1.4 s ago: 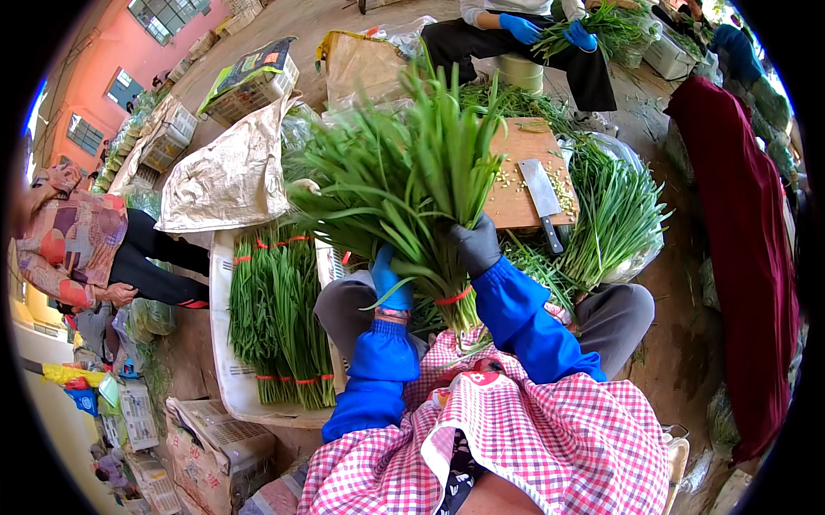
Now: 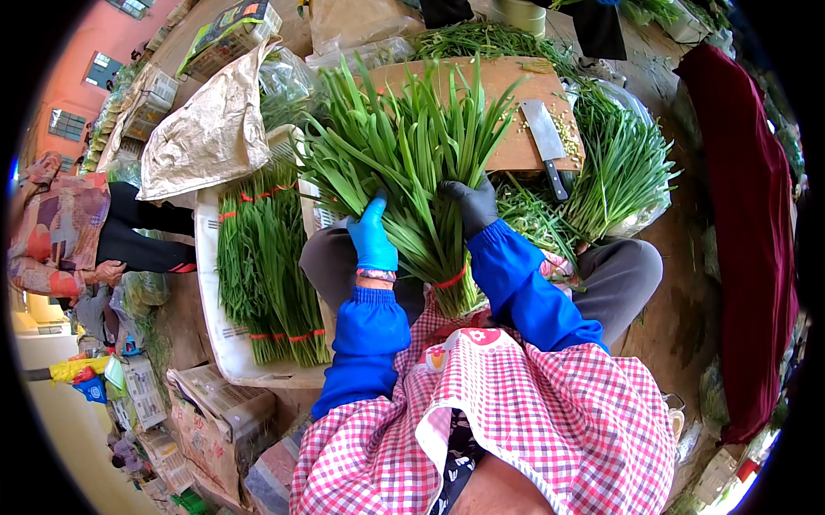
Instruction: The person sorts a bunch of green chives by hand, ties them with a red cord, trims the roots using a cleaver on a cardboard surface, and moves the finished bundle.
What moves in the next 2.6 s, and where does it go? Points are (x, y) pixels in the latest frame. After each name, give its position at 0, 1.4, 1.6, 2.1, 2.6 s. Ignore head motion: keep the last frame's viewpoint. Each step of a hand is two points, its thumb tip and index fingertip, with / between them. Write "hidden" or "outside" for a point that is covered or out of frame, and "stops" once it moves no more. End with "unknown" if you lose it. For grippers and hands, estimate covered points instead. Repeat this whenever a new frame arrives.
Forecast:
bunch of green chives tied with a red band: (415, 187) (398, 191) (391, 190) stops
left hand: (382, 193)/(371, 185) (381, 211)/(373, 198) (386, 217)/(382, 202) (387, 212)/(361, 198) (391, 218)/(363, 200)
right hand: (444, 186)/(452, 162) (429, 204)/(423, 195) (420, 216)/(412, 204) (433, 211)/(432, 194) (434, 186)/(416, 158)

